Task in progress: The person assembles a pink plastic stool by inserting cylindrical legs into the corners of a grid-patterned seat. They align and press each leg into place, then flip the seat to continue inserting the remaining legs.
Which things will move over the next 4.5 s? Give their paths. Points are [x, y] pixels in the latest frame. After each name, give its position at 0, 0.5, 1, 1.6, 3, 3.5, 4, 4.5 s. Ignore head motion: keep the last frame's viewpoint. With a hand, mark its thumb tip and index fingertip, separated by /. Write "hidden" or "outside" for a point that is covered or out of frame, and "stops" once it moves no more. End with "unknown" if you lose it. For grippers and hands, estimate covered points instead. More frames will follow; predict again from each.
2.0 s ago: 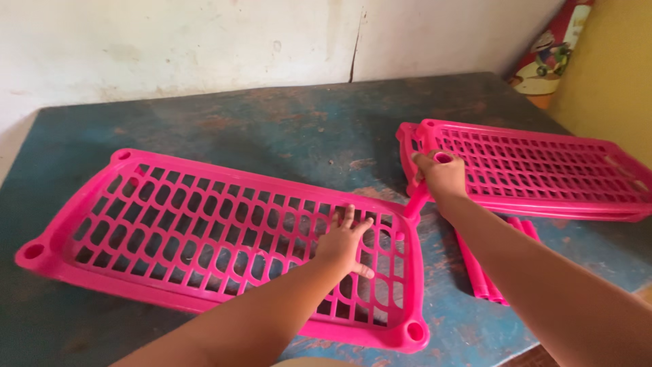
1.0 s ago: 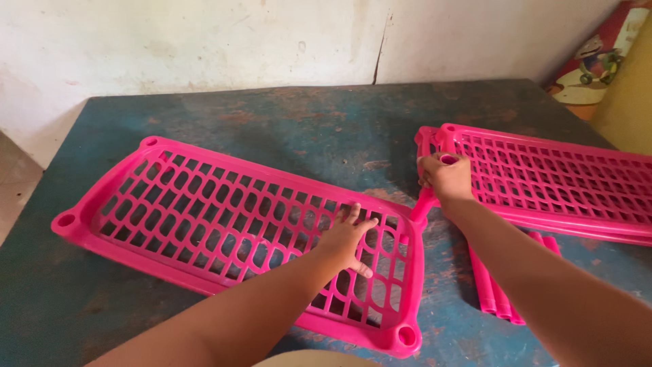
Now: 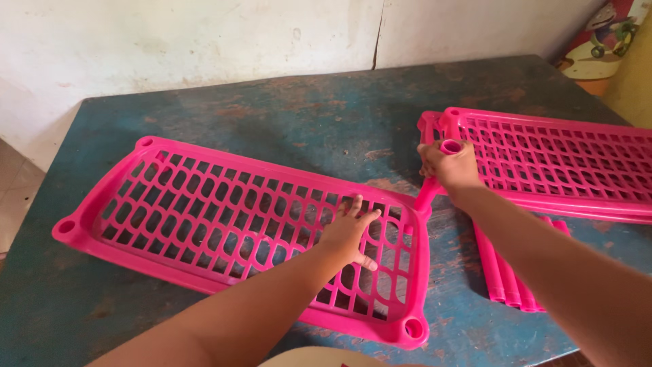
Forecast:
pink plastic grid tray: [247, 230] [249, 229] [253, 229] [254, 230] [261, 227] stops
pink plastic tube leg: [435, 178] [438, 178] [438, 176] [440, 177] [439, 165] [441, 164] [441, 164] [443, 159]
left hand: [369, 274]/[379, 211] [370, 275]/[378, 211] [371, 276]/[380, 212] [372, 273]/[381, 210] [378, 270]/[387, 199] [365, 244]/[378, 178] stops
right hand: [422, 146]/[431, 163] [427, 160]/[431, 155] [432, 142]/[433, 154] [416, 157]/[428, 166] [434, 133]/[436, 143] [430, 155]/[427, 147] [435, 130]/[437, 141] [425, 142]/[438, 146]

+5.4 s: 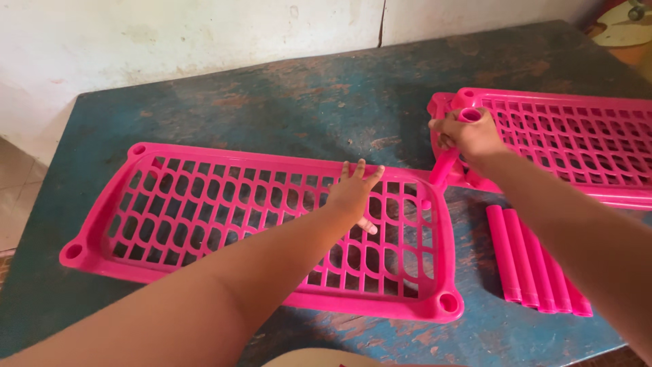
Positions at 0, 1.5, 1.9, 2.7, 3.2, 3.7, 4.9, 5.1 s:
pink plastic grid tray: [267, 226] [258, 233] [252, 232] [244, 231] [248, 230] [252, 233] [258, 233] [258, 235]
pink plastic tube leg: [503, 253] [491, 254] [489, 242] [513, 304] [497, 319] [482, 354] [480, 356] outside
left hand: [369, 236]/[382, 166] [418, 264]/[424, 228] [393, 284]/[395, 230] [379, 328]/[382, 260] [377, 322]/[379, 254] [373, 322]/[377, 255] stops
right hand: [430, 122]/[448, 133] [483, 256]/[502, 248] [480, 243]/[493, 244] [494, 293]/[508, 279] [467, 304]/[481, 283] [463, 255]/[482, 280] [436, 266]/[457, 291] [450, 310]/[457, 301]

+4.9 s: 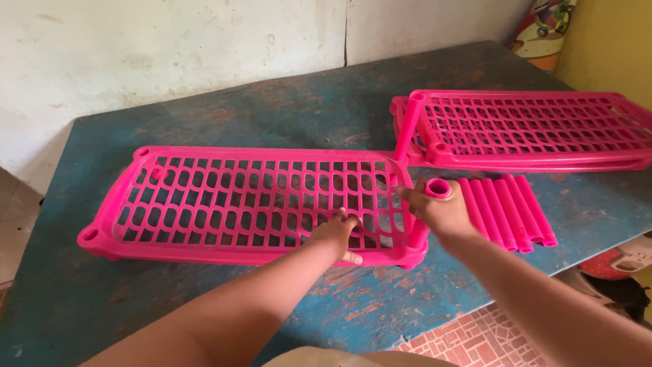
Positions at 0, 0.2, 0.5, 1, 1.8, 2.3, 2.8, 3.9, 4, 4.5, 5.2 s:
left hand: [359, 266]/[356, 220] [359, 267]/[357, 220] [359, 266]/[357, 219] [349, 280]/[354, 220] [352, 267]/[356, 213] stops
right hand: [399, 191]/[415, 206] [409, 209]/[413, 204] [399, 193]/[418, 210] [418, 206]/[413, 189] [413, 205]/[413, 188] [406, 188]/[426, 204] [419, 203]/[416, 192] [400, 194]/[417, 205] [399, 186]/[420, 203] [410, 203]/[421, 202] [410, 180]/[415, 194]

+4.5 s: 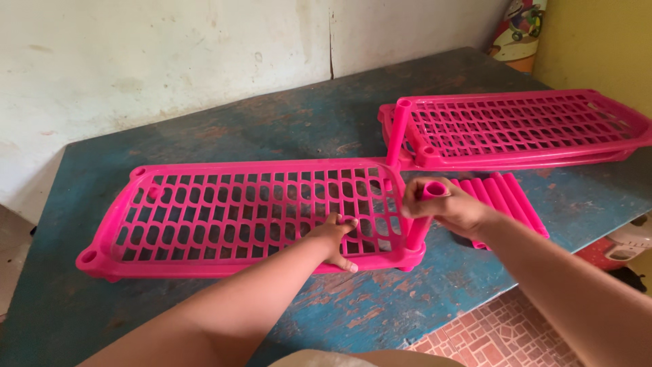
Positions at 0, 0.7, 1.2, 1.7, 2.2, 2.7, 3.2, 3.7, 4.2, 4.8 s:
right hand: [404, 207]/[414, 205] [402, 184]/[409, 198] [399, 202]/[411, 210] [404, 189]/[407, 199] [404, 193]/[426, 204] [409, 203]/[417, 201] [407, 179]/[413, 195] [421, 205]/[414, 197] [405, 177]/[413, 194] [409, 198]/[408, 199]

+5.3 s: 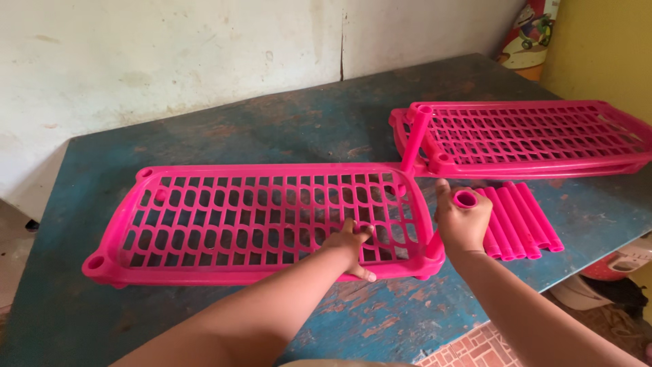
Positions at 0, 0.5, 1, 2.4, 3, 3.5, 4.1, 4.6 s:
pink plastic tube leg: [483, 226] [483, 226] [483, 226] [470, 223] [473, 202] [504, 133] [442, 101] [389, 109]
left hand: [371, 285]/[371, 226] [374, 279]/[369, 238] [449, 184]/[438, 173] [509, 220]/[492, 198] [548, 204]/[528, 181] [506, 149]/[495, 133] [455, 120]/[451, 116] [408, 124]/[398, 109]
right hand: [438, 183]/[442, 212] [444, 196]/[450, 191] [542, 153]/[495, 168] [469, 233]/[478, 204] [474, 218]/[492, 184] [517, 159]/[505, 147] [480, 147]/[467, 120] [442, 175]/[425, 152]

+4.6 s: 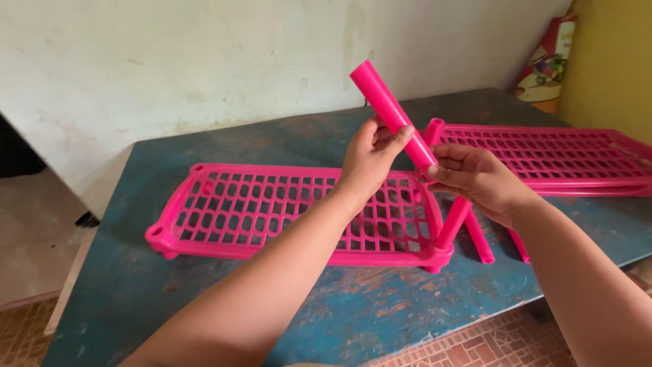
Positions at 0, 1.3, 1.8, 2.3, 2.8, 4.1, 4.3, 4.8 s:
pink plastic tube leg: [396, 119] [221, 173] [168, 181] [68, 173] [34, 178] [82, 126] [86, 127] [98, 146]
left hand: [409, 129]/[403, 120] [179, 159]/[196, 155] [104, 181]/[124, 152] outside/[16, 153] outside [31, 93]/[64, 99] [37, 94]/[65, 95] [46, 117]/[69, 108]
right hand: [435, 169]/[423, 154] [281, 216]/[283, 207] [248, 215]/[241, 213] [160, 205]/[156, 211] [120, 210]/[118, 212] [105, 156]/[120, 150] stops

